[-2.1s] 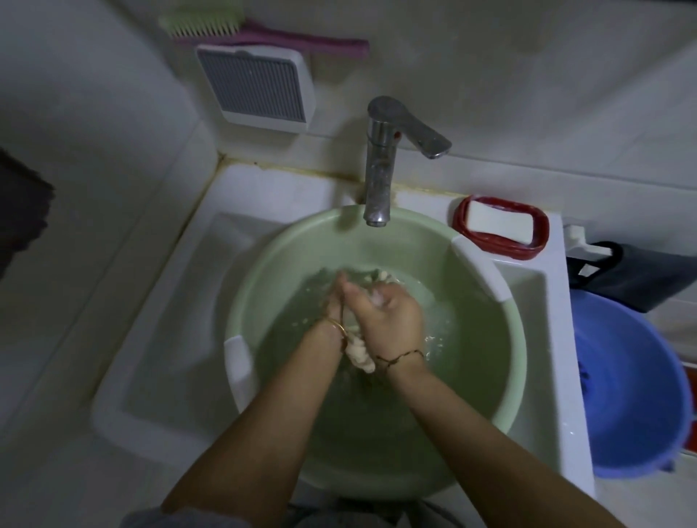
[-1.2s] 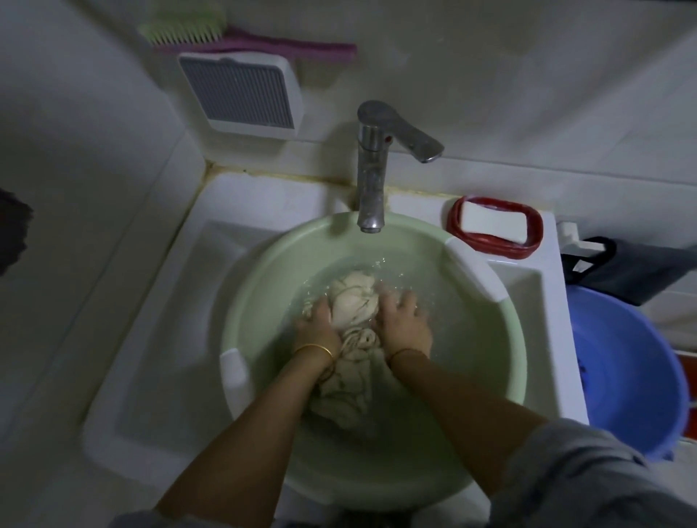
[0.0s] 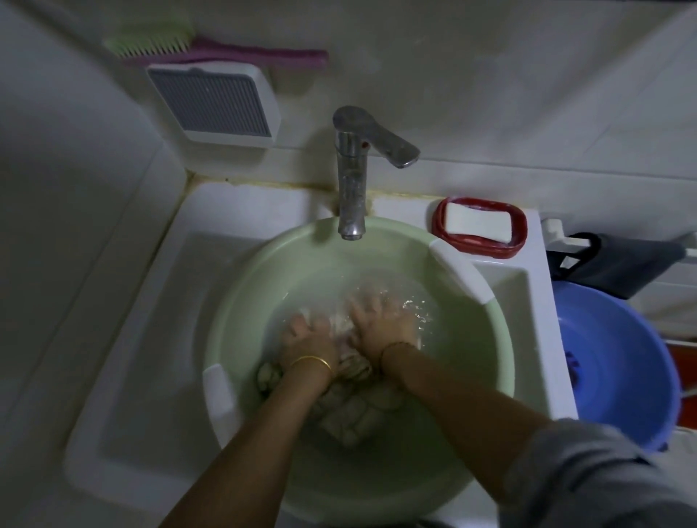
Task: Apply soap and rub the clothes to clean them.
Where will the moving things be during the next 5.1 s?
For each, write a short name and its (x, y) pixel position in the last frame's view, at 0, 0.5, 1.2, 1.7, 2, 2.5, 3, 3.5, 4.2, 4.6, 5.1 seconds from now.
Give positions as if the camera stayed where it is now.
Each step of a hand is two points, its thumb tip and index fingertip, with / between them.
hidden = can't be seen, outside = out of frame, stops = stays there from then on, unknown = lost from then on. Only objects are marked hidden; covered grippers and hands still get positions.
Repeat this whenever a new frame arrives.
cream garment with green pattern: (348, 376) (339, 372) (346, 348) (347, 362) (329, 335) (347, 326) (355, 326) (359, 359) (343, 361) (340, 359) (321, 349)
left hand: (333, 337)/(319, 314) (340, 297)/(359, 322) (342, 358)/(337, 311) (335, 312)/(326, 324) (333, 259)/(334, 273) (271, 258)/(263, 271) (337, 344)/(333, 328) (326, 317)/(325, 314) (265, 336)/(261, 286) (287, 310)/(284, 304) (239, 228)/(315, 202)
right hand: (352, 332)/(348, 297) (326, 303)/(336, 319) (351, 359)/(362, 299) (386, 339)/(379, 296) (329, 388)/(349, 304) (448, 278)/(436, 298) (368, 334)/(368, 313) (410, 299)/(391, 280) (395, 293)/(404, 282) (401, 304)/(404, 309) (439, 194)/(350, 200)

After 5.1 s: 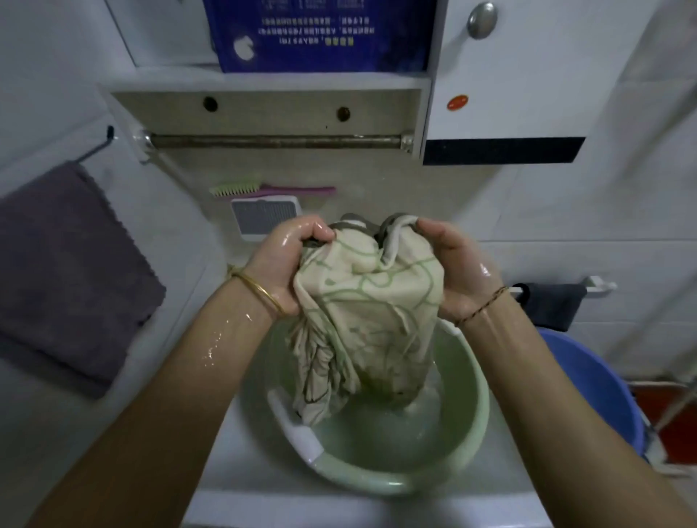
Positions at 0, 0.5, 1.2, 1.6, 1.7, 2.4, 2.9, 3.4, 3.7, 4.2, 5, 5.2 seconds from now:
cream garment with green pattern: (365, 307) (369, 379) (369, 420) (364, 409) (367, 397) (374, 303) (370, 291) (367, 362) (356, 369) (344, 347) (360, 370) (353, 356)
left hand: (336, 246)/(356, 242) (331, 328)/(335, 326) (359, 365)/(350, 343) (336, 346)/(342, 341) (353, 332)/(353, 324) (354, 348)/(355, 358) (341, 332)/(377, 351) (353, 365)/(338, 341) (362, 386)/(341, 363) (343, 333)/(361, 331) (349, 369)/(342, 349) (332, 328)/(360, 335)
right hand: (406, 233)/(372, 238) (409, 329)/(412, 335) (372, 364)/(371, 342) (373, 340)/(378, 334) (365, 339)/(381, 325) (381, 213)/(372, 214) (405, 195)/(408, 194) (389, 358)/(395, 337) (381, 373)/(374, 341) (334, 318)/(343, 333) (384, 364)/(385, 346) (354, 339)/(367, 345)

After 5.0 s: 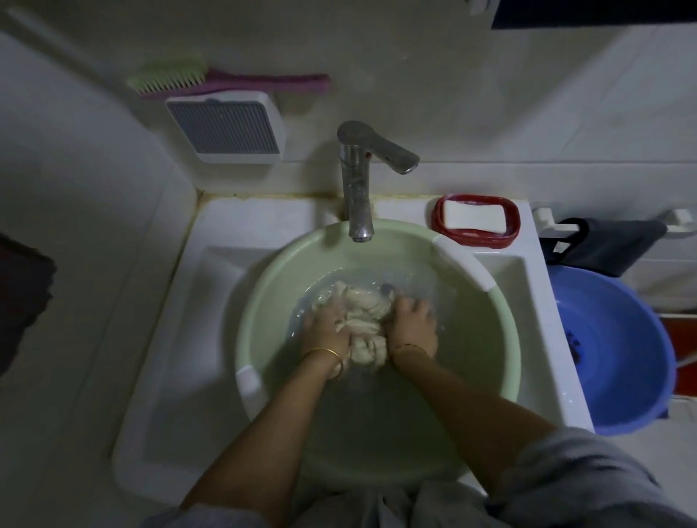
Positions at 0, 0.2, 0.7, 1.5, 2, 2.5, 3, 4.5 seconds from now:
cream garment with green pattern: (363, 324) (354, 319) (373, 339) (367, 375) (364, 352) (372, 373) (369, 382) (374, 319)
left hand: (350, 325)/(343, 300) (329, 283)/(363, 293) (355, 301)/(345, 316) (353, 320)/(340, 322) (347, 282)/(333, 292) (352, 335)/(345, 305) (362, 311)/(375, 315) (363, 386)/(334, 284)
right hand: (392, 318)/(395, 296) (354, 302)/(371, 306) (388, 283)/(399, 289) (374, 323)/(381, 325) (410, 289)/(416, 290) (397, 314)/(402, 299) (357, 291)/(366, 318) (382, 237)/(382, 253)

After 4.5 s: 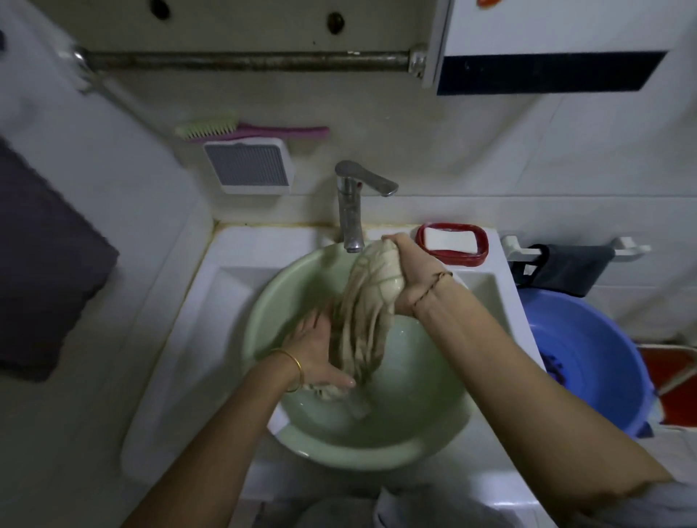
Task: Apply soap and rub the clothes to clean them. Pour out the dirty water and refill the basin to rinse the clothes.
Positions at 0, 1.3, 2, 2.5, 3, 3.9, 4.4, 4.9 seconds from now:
cream garment with green pattern: (365, 316) (348, 292) (389, 306) (402, 300) (406, 299) (399, 294) (412, 290) (403, 318)
light green plastic basin: (362, 355) (364, 355) (436, 366) (486, 377) (564, 406) (582, 400) (507, 386) (378, 387)
left hand: (356, 382)/(330, 294) (359, 264)/(364, 220) (396, 269)/(412, 244) (426, 256)/(451, 224) (413, 256)/(438, 219) (407, 246)/(433, 208) (440, 243)/(450, 207) (415, 289)/(418, 260)
right hand: (369, 240)/(369, 252) (466, 336)/(475, 308) (499, 284)/(514, 243) (503, 257)/(520, 222) (500, 258)/(497, 217) (492, 237)/(488, 192) (536, 247)/(550, 213) (486, 310)/(492, 300)

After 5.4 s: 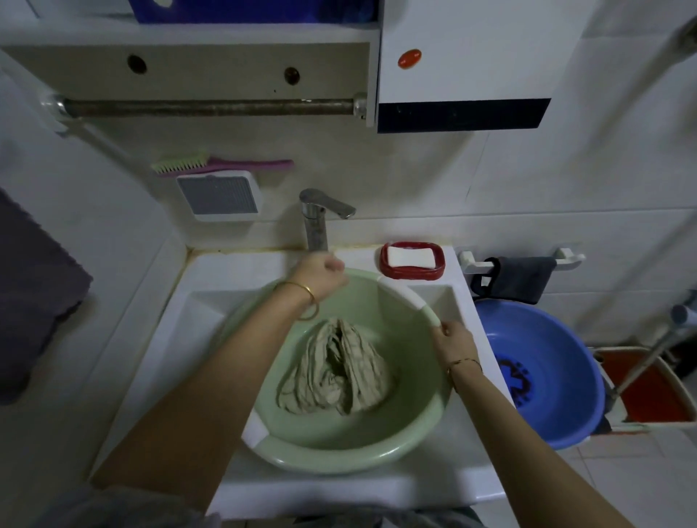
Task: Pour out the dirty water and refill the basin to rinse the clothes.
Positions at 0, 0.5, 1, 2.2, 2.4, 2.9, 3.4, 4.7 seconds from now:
cream garment with green pattern: (335, 370) (335, 370) (330, 377) (313, 411) (324, 422) (338, 426) (341, 432) (342, 433)
chrome faucet lever: (330, 202) (328, 193) (324, 189) (323, 195) stops
left hand: (347, 286)/(344, 275) (339, 215)/(346, 213) (335, 206)/(344, 205) (310, 259)/(315, 263) (318, 359)/(319, 361) (339, 391)/(325, 396) (329, 394)/(329, 398) (340, 400)/(333, 403)
right hand: (433, 324)/(434, 330) (386, 296)/(388, 274) (352, 371)/(344, 344) (335, 419)/(326, 414) (332, 420)/(325, 418) (337, 402)/(354, 398) (332, 404)/(357, 399) (338, 407)/(357, 401)

